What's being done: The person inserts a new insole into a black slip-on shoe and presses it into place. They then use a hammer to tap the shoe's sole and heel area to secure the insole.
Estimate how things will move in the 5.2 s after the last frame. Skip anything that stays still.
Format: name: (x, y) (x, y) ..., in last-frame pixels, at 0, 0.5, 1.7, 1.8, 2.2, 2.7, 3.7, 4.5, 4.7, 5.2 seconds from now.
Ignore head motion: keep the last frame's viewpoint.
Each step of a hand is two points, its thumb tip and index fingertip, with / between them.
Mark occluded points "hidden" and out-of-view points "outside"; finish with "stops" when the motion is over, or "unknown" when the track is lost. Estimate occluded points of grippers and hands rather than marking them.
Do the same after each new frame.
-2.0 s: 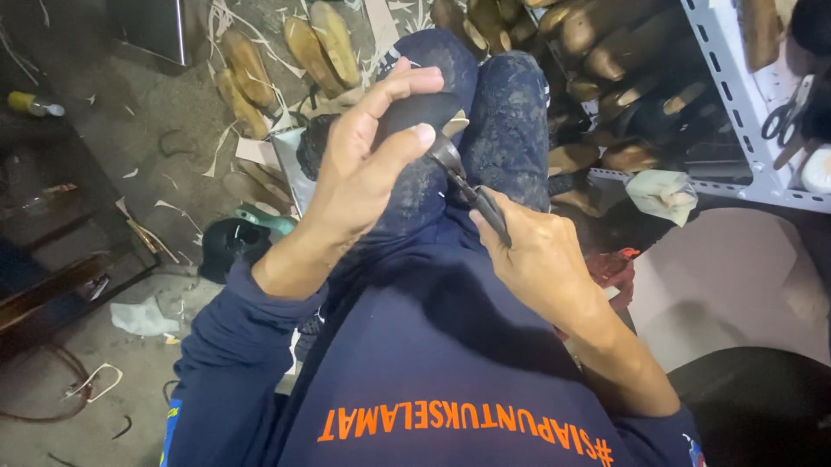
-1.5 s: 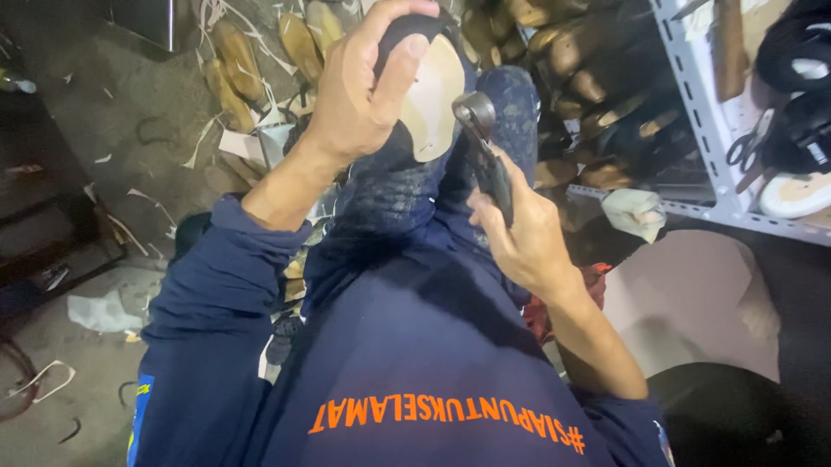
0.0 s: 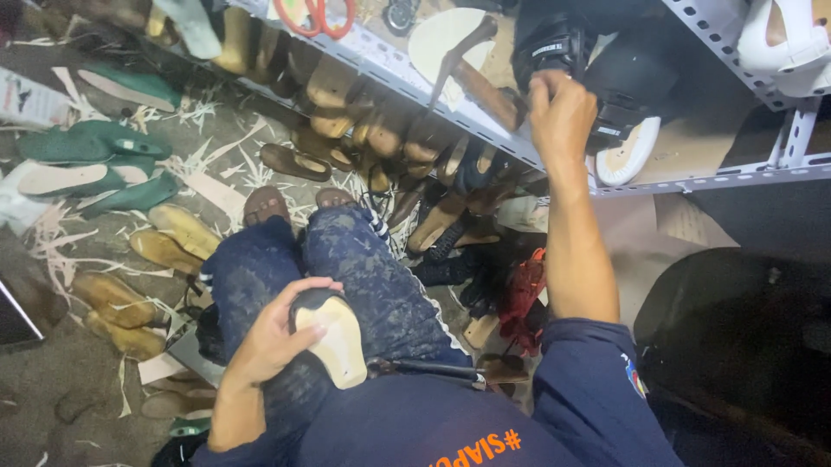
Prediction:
black shoe on a wooden last: (331, 337) (336, 322) (324, 339) (323, 341) (323, 350) (314, 354) (319, 345) (323, 341) (319, 344) (316, 341)
left hand: (326, 326)/(331, 283) (324, 310)/(332, 269) (317, 325)/(332, 288) (315, 327)/(332, 290) (319, 337)/(328, 294) (318, 330)/(318, 283) (325, 323)/(323, 275) (324, 318)/(325, 270) (315, 317)/(317, 269) (311, 328)/(320, 275)
right hand: (541, 85)/(530, 83) (545, 110)/(537, 111) outside outside (450, 2)/(458, 3) (320, 311)/(324, 314) (321, 294)/(329, 297) (317, 286)/(326, 290) (317, 287)/(326, 289) (326, 278)/(331, 289)

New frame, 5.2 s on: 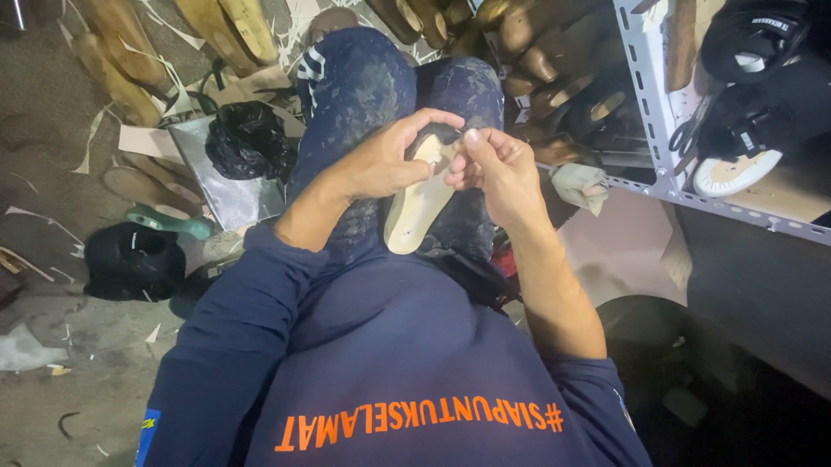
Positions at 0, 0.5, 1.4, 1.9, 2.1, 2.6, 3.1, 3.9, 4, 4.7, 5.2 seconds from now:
black shoe on a wooden last: (419, 192) (424, 183) (451, 156) (458, 154) (444, 154) (426, 160) (424, 164) (429, 155) stops
wooden-handled cobbler's hammer: (682, 36) (682, 36) (682, 36) (682, 36) (682, 36) (682, 36) (682, 36) (682, 36) (682, 36) (518, 159) (513, 129)
left hand: (425, 175)/(458, 128) (425, 161)/(459, 114) (456, 125)/(467, 116) (465, 122)/(475, 103) (458, 129)/(468, 99) (445, 138)/(462, 92) (442, 139)/(460, 92) (442, 132)/(462, 96) (442, 128)/(463, 95) (440, 126)/(453, 88) (435, 128)/(454, 87)
right hand: (469, 132)/(459, 148) (553, 100)/(545, 93) outside unknown

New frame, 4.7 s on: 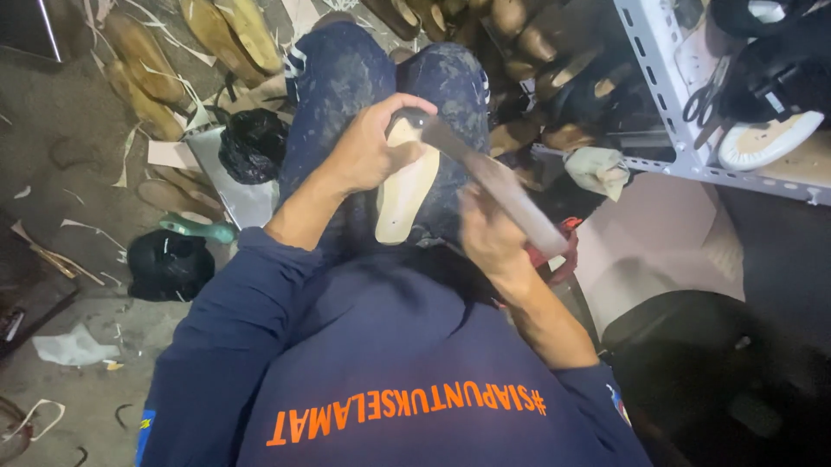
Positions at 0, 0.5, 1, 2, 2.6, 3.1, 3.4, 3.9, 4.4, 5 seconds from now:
black shoe on a wooden last: (406, 179) (410, 181) (408, 188) (444, 169) (440, 193) (437, 191) (432, 192) (430, 200) (456, 181) (437, 185)
metal lasting pincers: (470, 255) (470, 255) (470, 255) (470, 255) (470, 255) (470, 255) (470, 255) (470, 255) (526, 258) (519, 266)
wooden-handled cobbler's hammer: (491, 188) (481, 158) (478, 172) (694, 20) stops
left hand: (420, 154)/(432, 116) (415, 157)/(432, 114) (416, 157)/(431, 113) (451, 198)/(473, 115) (431, 231)/(467, 156) (430, 229)/(463, 152) (446, 225)/(459, 160) (449, 188)/(448, 155) (456, 226)/(485, 155) (463, 240)/(499, 201)
right hand: (471, 172)/(485, 165) (456, 163)/(460, 162) (463, 173)/(469, 163) (513, 206)/(523, 188) (472, 202)/(472, 193) (466, 199)/(468, 192) (464, 189)/(462, 187) (477, 210)/(475, 200) (538, 278)/(499, 258) (532, 293)/(547, 311)

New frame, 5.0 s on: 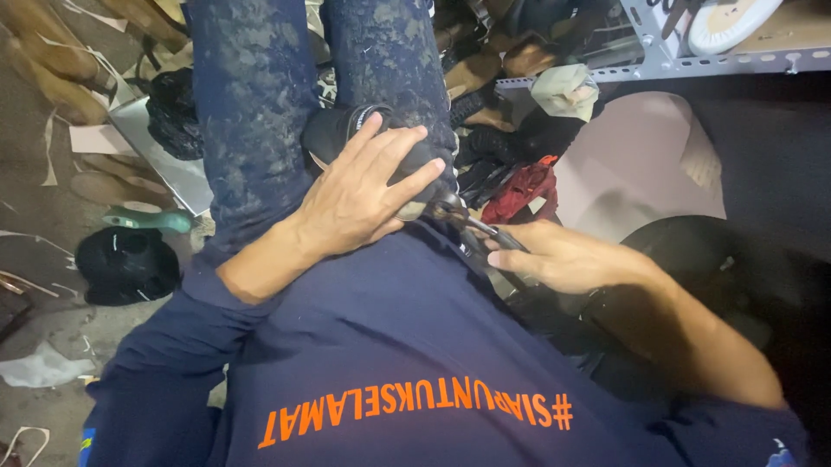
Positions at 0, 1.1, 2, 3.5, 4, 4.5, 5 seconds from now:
black shoe on a wooden last: (377, 156) (383, 159) (399, 155) (351, 116) (367, 148) (364, 144) (380, 141)
metal lasting pincers: (475, 228) (456, 212) (467, 221) (402, 169) (507, 198) (513, 184) (463, 211)
left hand: (416, 210)/(442, 163) (414, 180)/(408, 121) (416, 200)/(412, 118) (367, 148)/(327, 50) (315, 152)/(236, 95) (431, 167)/(432, 108) (354, 185)/(328, 149)
right hand: (492, 254)/(510, 271) (469, 236)/(475, 253) (480, 249)/(462, 260) (399, 187)/(384, 172) (497, 205)/(483, 188) (490, 197)/(486, 180) (456, 224)/(447, 202)

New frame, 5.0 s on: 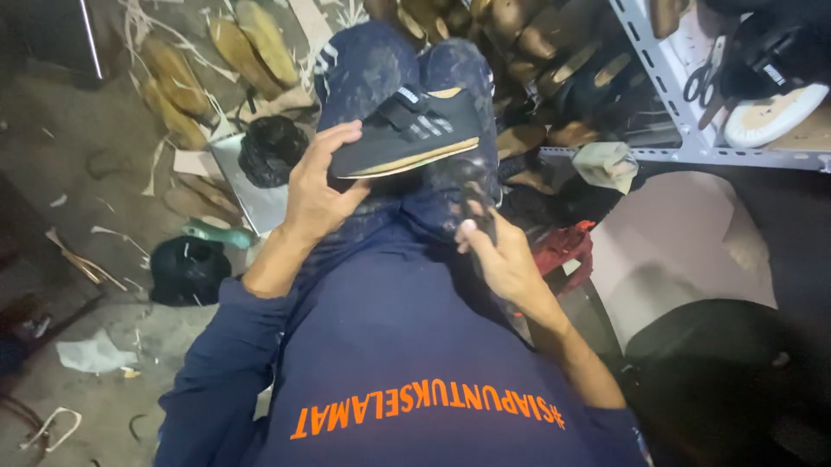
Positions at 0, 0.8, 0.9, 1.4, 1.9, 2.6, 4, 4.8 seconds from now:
black shoe on a wooden last: (405, 132) (403, 139) (402, 140) (408, 138) (407, 138) (414, 126) (419, 138) (423, 139)
metal lasting pincers: (475, 210) (486, 191) (485, 190) (462, 198) (441, 210) (441, 202) (497, 187) (516, 174)
left hand: (378, 170)/(360, 132) (382, 194)/(388, 157) (383, 193)/(388, 156) (389, 191)/(392, 160) (389, 188)/(392, 154) (393, 171)/(382, 142) (394, 190)/(408, 167) (397, 188)/(410, 165)
right hand: (468, 225)/(463, 206) (489, 228)/(490, 213) (495, 224)/(495, 207) (468, 237)/(470, 222) (449, 250)/(459, 234) (445, 234)/(453, 210) (512, 222)/(505, 192) (522, 210)/(520, 208)

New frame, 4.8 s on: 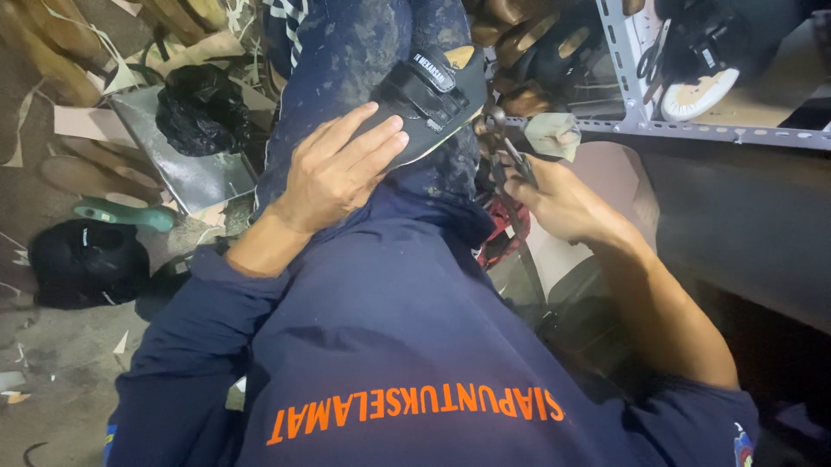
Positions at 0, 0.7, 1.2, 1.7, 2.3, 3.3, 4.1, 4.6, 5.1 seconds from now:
black shoe on a wooden last: (423, 106) (425, 104) (425, 106) (423, 99) (425, 100) (413, 92) (403, 90) (401, 92) (354, 90)
metal lasting pincers: (504, 147) (459, 187) (455, 189) (441, 182) (438, 185) (411, 169) (405, 151) (409, 149) (468, 174)
left hand: (392, 162)/(407, 137) (391, 166)/(410, 139) (399, 159)/(406, 130) (391, 141)/(392, 114) (398, 145)/(398, 116) (374, 140)/(378, 95) (355, 106)/(363, 66) (349, 125)/(361, 68) (423, 135)/(442, 67)
right hand: (512, 184)/(504, 182) (482, 228)/(472, 215) (464, 232)/(452, 216) (443, 219)/(433, 195) (443, 222)/(437, 195) (416, 192)/(412, 188) (408, 185)/(420, 138) (415, 172)/(422, 134) (457, 200)/(459, 169)

